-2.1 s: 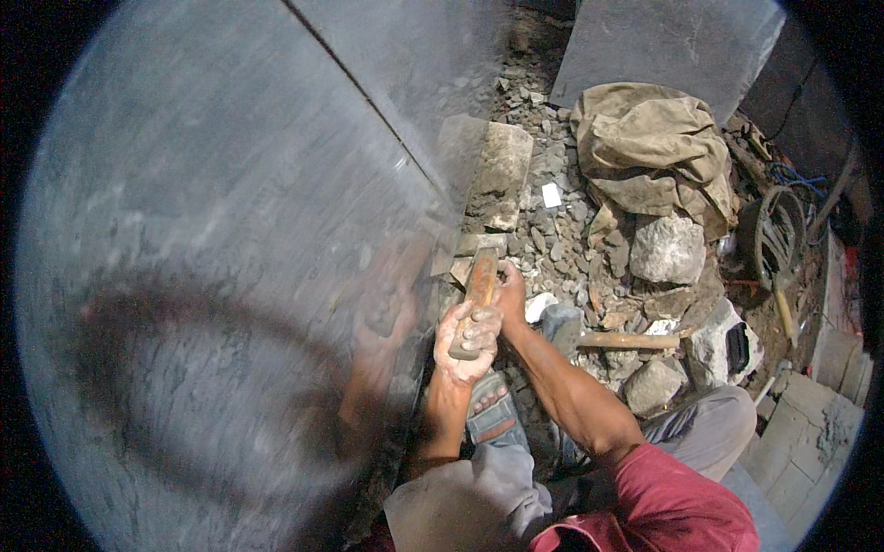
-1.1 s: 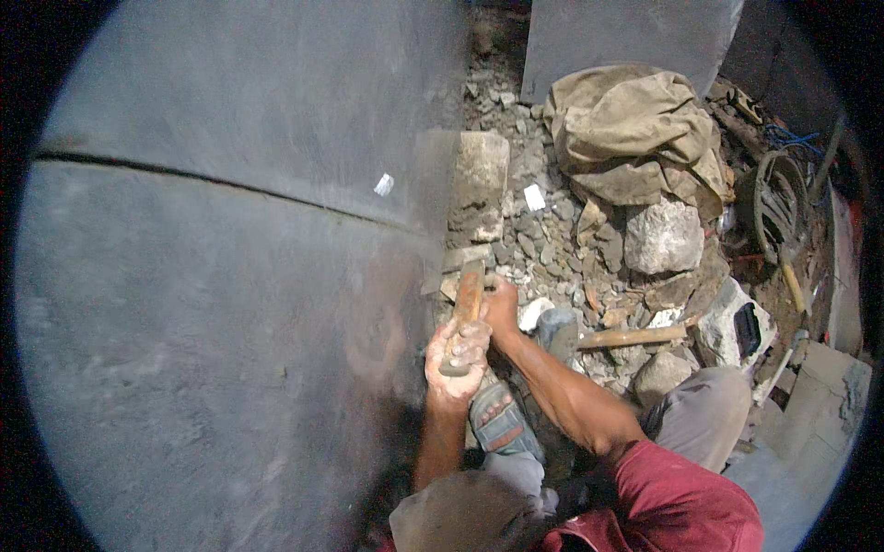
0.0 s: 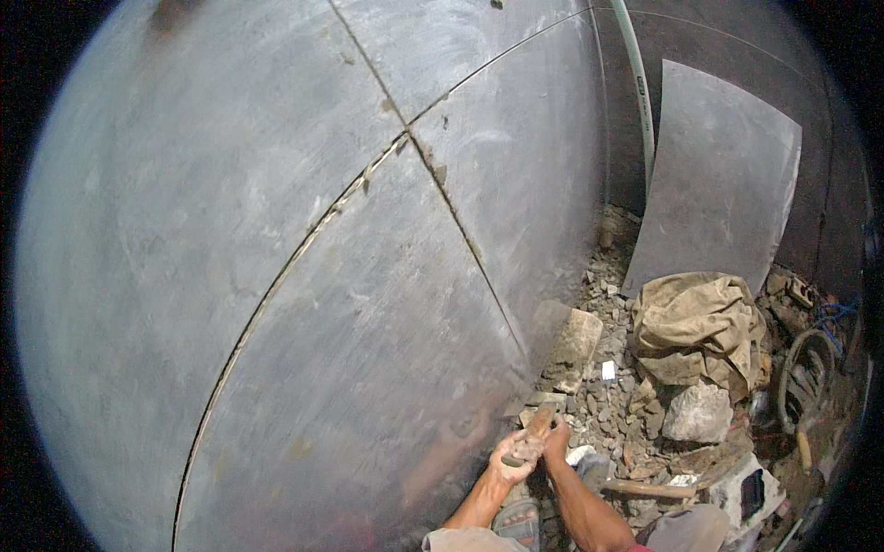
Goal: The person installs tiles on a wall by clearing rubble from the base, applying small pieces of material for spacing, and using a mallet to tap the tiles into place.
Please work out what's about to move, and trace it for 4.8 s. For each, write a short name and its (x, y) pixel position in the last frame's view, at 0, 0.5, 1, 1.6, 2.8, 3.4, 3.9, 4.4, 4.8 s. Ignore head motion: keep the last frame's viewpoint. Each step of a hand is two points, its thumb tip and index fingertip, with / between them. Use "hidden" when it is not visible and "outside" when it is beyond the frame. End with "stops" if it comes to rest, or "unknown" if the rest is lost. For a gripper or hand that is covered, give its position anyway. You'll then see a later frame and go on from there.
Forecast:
rubber mallet with round wooden handle: (628, 487) (628, 487) (622, 475) (714, 404) (586, 471) (587, 450) (636, 429) (604, 410) (594, 440)
right hand: (540, 423)/(547, 418) (570, 426)/(571, 427) (617, 487)/(622, 477) (767, 423)/(751, 407) (683, 477)/(661, 434) (705, 479)/(682, 437) (710, 446)/(688, 421) (686, 424)/(668, 391) (621, 426)/(597, 416)

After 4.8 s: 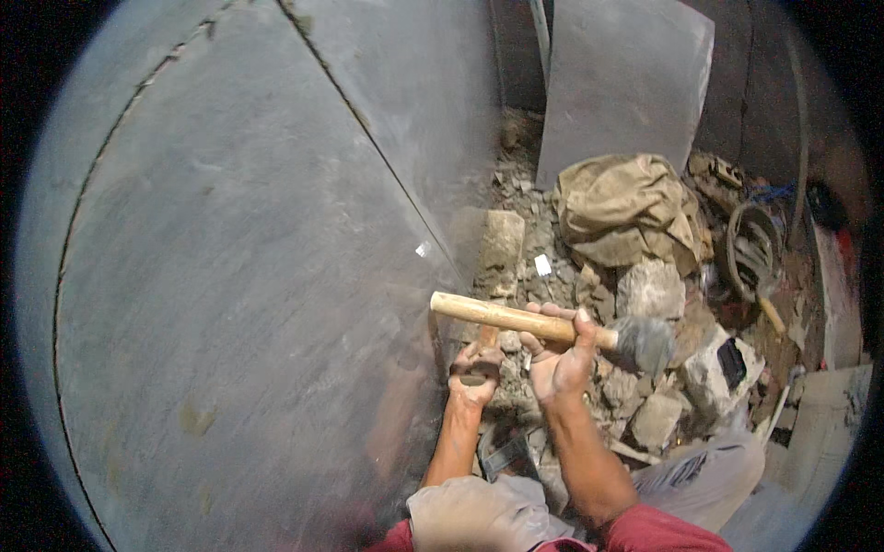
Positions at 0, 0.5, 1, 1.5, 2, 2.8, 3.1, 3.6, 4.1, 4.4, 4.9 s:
rubber mallet with round wooden handle: (566, 331) (614, 323) (573, 320) (603, 303) (592, 320) stops
left hand: (472, 341)/(489, 334) (474, 343)/(491, 338) (469, 344)/(481, 342) (478, 345)/(506, 338) (478, 348)/(500, 342) (478, 346)/(506, 341) (476, 343)/(500, 337) (479, 345)/(498, 343) (479, 345)/(507, 338) stops
right hand: (588, 312)/(558, 308) (625, 312)/(611, 308) (567, 300)/(548, 311) (595, 307)/(608, 295) (480, 350)/(488, 341) (494, 346)/(495, 331) (545, 334)/(542, 326) (493, 348)/(494, 341) (491, 346)/(498, 337) (488, 348)/(495, 341) (487, 351)/(493, 340)

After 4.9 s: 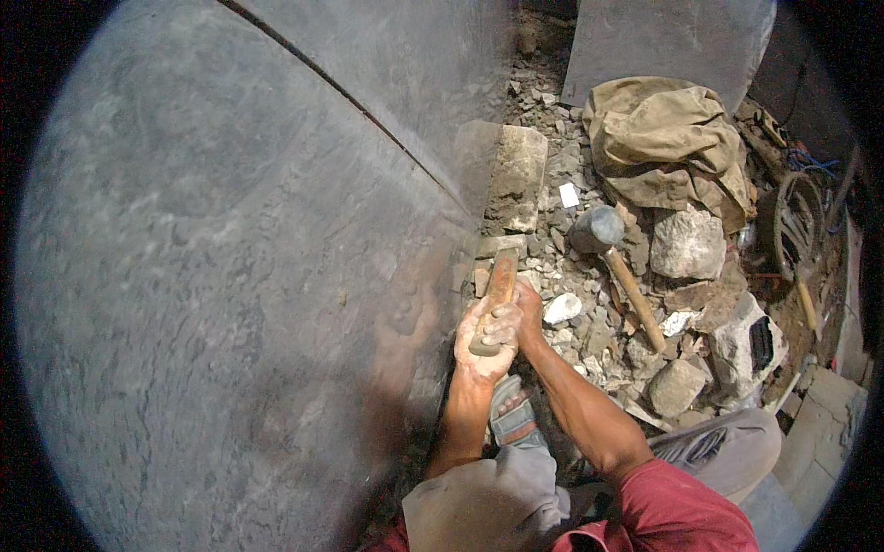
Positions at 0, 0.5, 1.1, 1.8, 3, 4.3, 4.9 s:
left hand: (483, 299)/(517, 292) (481, 301)/(518, 291) (483, 300)/(517, 294) (473, 302)/(499, 300) (474, 295)/(510, 292) (477, 294)/(497, 297) (473, 295)/(507, 292)
right hand: (493, 299)/(501, 284) (501, 283)/(503, 272) (506, 285)/(508, 274) (498, 317)/(499, 301) (548, 279)/(552, 259) (610, 311)/(611, 302) (622, 301)/(628, 290)

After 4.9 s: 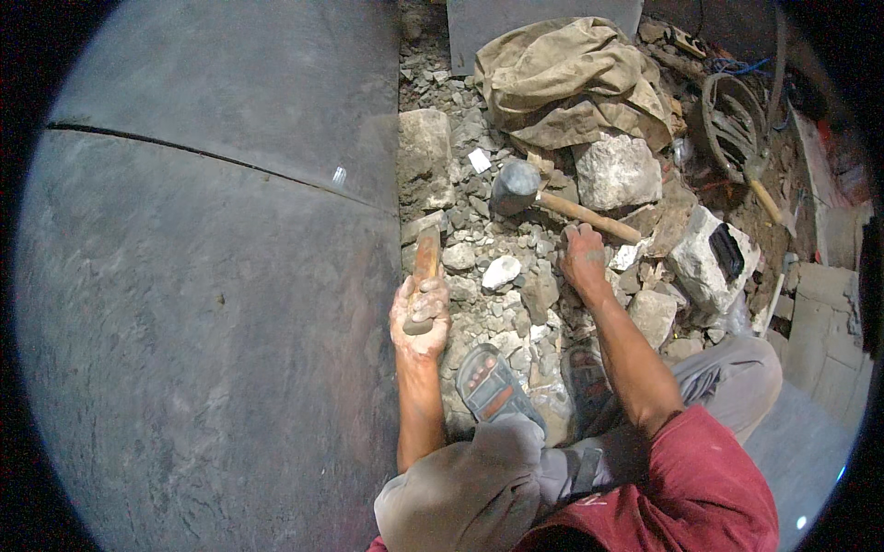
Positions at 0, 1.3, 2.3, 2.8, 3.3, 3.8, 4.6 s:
right hand: (570, 248)/(572, 235) (433, 258)/(438, 251) (432, 264)/(435, 261) (433, 268)/(434, 264) (435, 264)/(435, 261) stops

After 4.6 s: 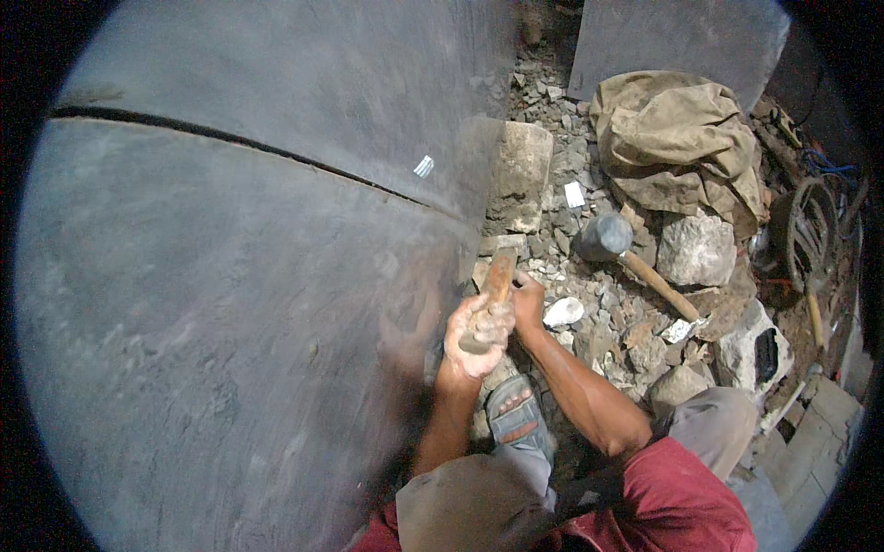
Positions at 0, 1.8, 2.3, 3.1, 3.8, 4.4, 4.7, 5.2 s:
steel hammer with flat wooden handle: (497, 282) (503, 297) (507, 284) (521, 302) (522, 316) (510, 318) (496, 321) (533, 290)
left hand: (479, 295)/(506, 292) (498, 319)/(506, 322) (511, 309)/(513, 313) (472, 289)/(488, 287) (497, 274)/(523, 268) (485, 274)/(507, 269) (470, 280)/(493, 279) (483, 267)/(498, 266)
right hand: (499, 283)/(499, 276) (490, 288)/(492, 284) (504, 273)/(499, 274) (517, 303)/(519, 292) (531, 298)/(523, 295) (505, 302)/(504, 307) (491, 303)/(485, 309) (521, 293)/(529, 296)

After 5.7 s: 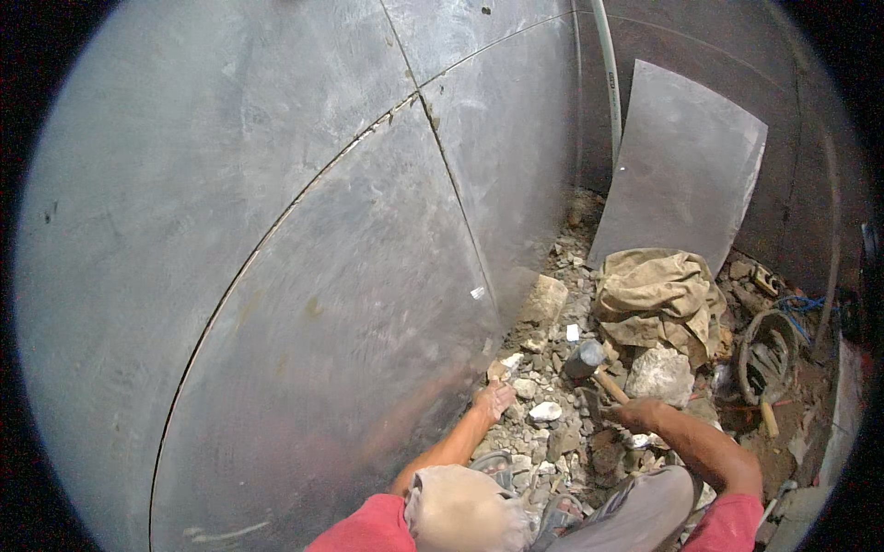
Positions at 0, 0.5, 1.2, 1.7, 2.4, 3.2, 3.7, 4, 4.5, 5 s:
steel hammer with flat wooden handle: (608, 411) (619, 419) (609, 421) (613, 422) hidden hidden hidden hidden hidden (495, 484)
left hand: (497, 378)/(506, 384) (473, 343)/(468, 324) (456, 168)/(414, 84) (544, 404)/(546, 363) (541, 499)/(537, 448) outside/(303, 543) outside unknown

